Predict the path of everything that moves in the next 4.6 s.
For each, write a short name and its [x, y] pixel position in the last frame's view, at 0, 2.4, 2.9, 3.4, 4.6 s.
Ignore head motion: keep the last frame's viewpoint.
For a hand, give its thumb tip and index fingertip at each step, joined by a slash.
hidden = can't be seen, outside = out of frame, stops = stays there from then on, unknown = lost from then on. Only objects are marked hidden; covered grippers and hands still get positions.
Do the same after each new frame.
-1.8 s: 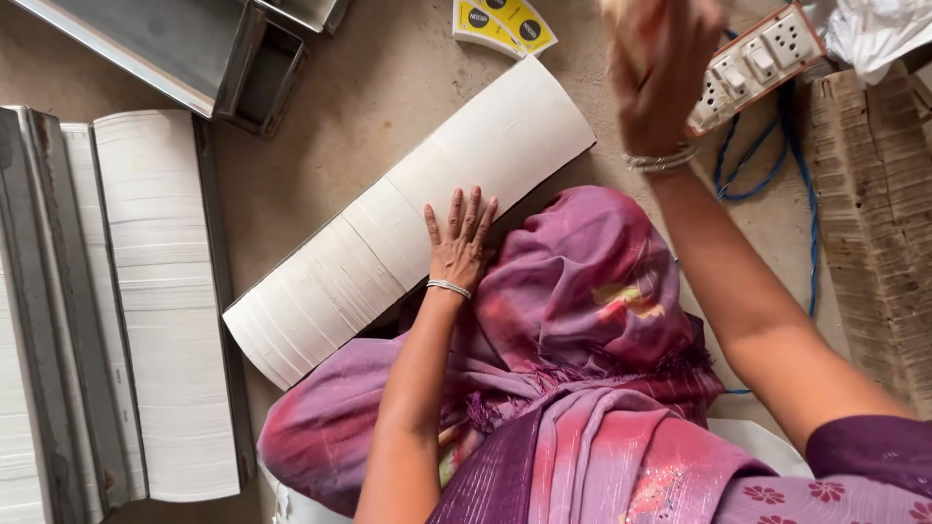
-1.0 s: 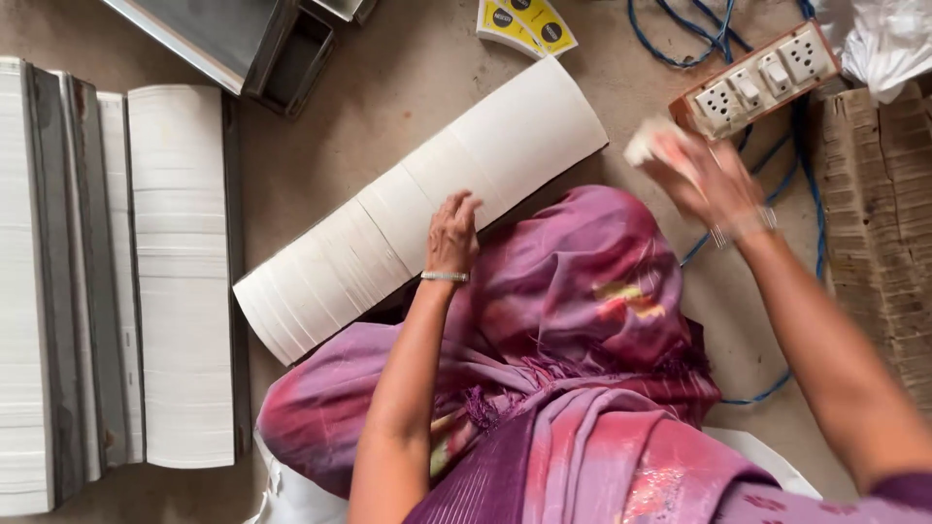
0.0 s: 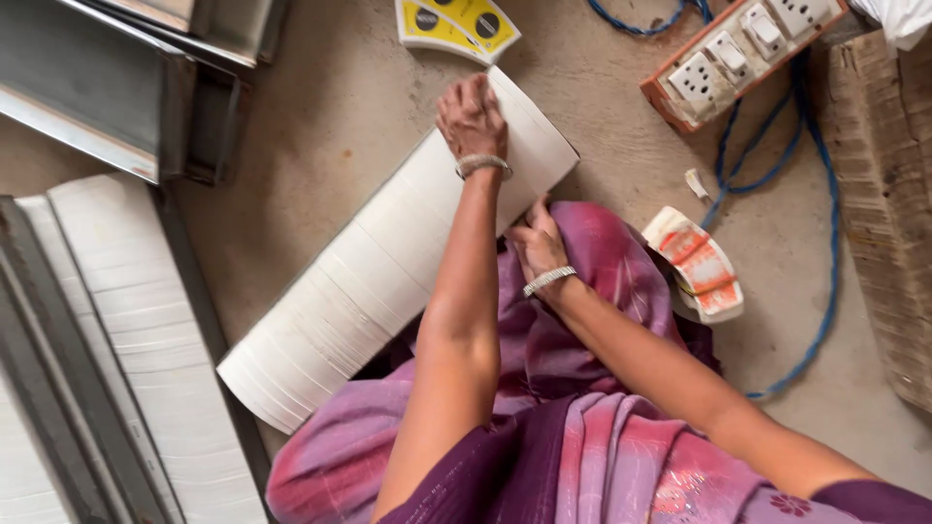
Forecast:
metal tray filled with white paper cup blanks: [399, 250] [440, 225] [439, 225] [465, 230] [437, 227]
left hand: [485, 90]/[479, 79] [218, 456]/[252, 419] [212, 451]/[226, 430] [220, 420]/[255, 411] [386, 306]/[295, 307]

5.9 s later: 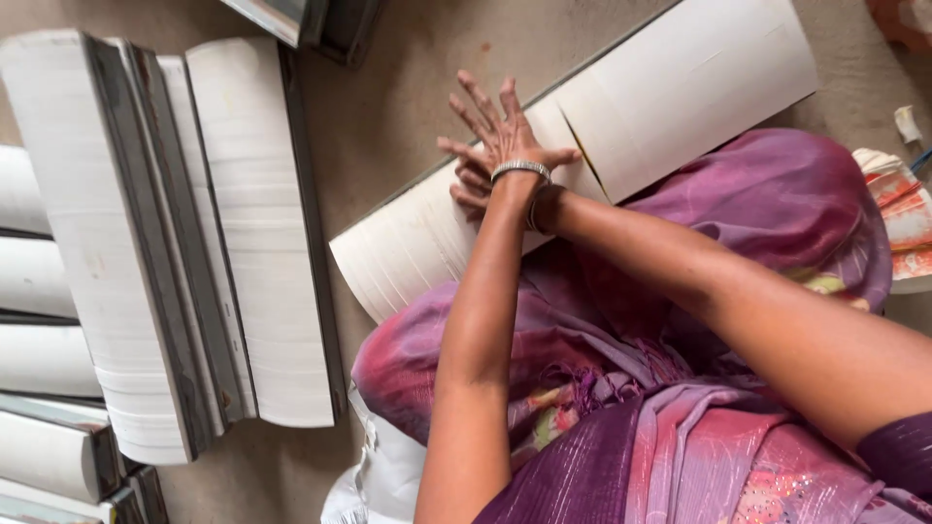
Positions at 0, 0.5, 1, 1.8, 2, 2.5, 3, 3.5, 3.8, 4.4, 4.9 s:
metal tray filled with white paper cup blanks: [580, 150] [573, 159] [563, 165] [533, 160] [522, 154] [490, 205] [486, 193] [514, 186] [510, 180] [507, 181] [521, 165]
left hand: [581, 161]/[503, 79] [570, 154]/[491, 94] [751, 73]/outside [753, 43]/[748, 23] [748, 39]/[749, 20] [735, 64]/[735, 65] [750, 71]/[764, 51] [761, 64]/[769, 46] [765, 61]/[775, 41] [761, 64]/[769, 46] [776, 81]/[763, 55]
right hand: [514, 191]/[497, 153] [591, 91]/[580, 57] [592, 100]/[580, 59] [765, 46]/[753, 38] outside outside outside outside outside outside outside

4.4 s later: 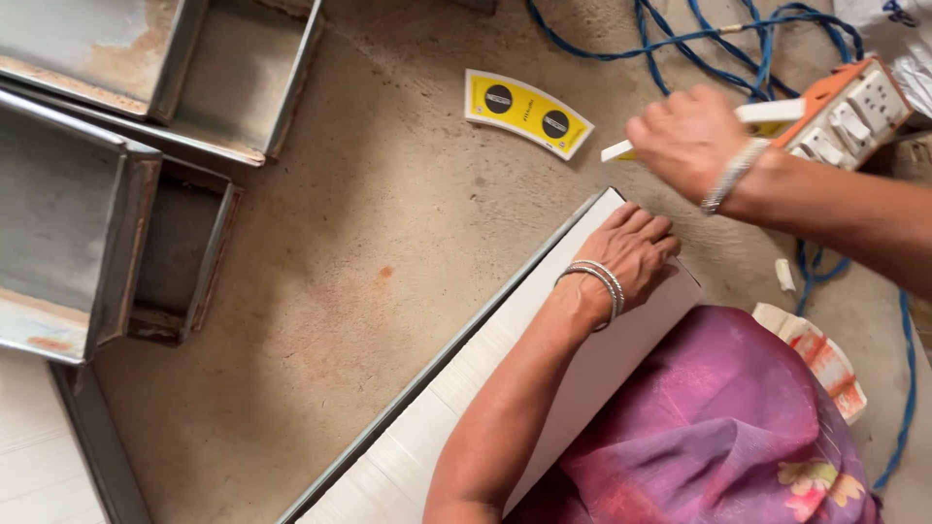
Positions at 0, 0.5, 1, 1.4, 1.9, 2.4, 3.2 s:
metal tray filled with white paper cup blanks: [463, 422] [476, 405] [490, 392] [490, 395] [501, 393] [492, 405] [490, 408]
stack of yellow Nescafe cup blanks: [699, 128] [685, 207] [679, 230] [669, 238] [677, 240] [668, 250] [604, 223]
left hand: [670, 269]/[668, 251] [698, 293]/[671, 264] [703, 288]/[681, 267] [701, 284]/[683, 262] [631, 190]/[624, 188] [616, 198]/[612, 211] [637, 191]/[602, 197]
right hand: [646, 139]/[643, 133] [642, 196]/[656, 166] [651, 190]/[651, 173] [636, 201]/[640, 198] [646, 198]/[648, 203] [627, 209]/[639, 208] [677, 277]/[664, 260]

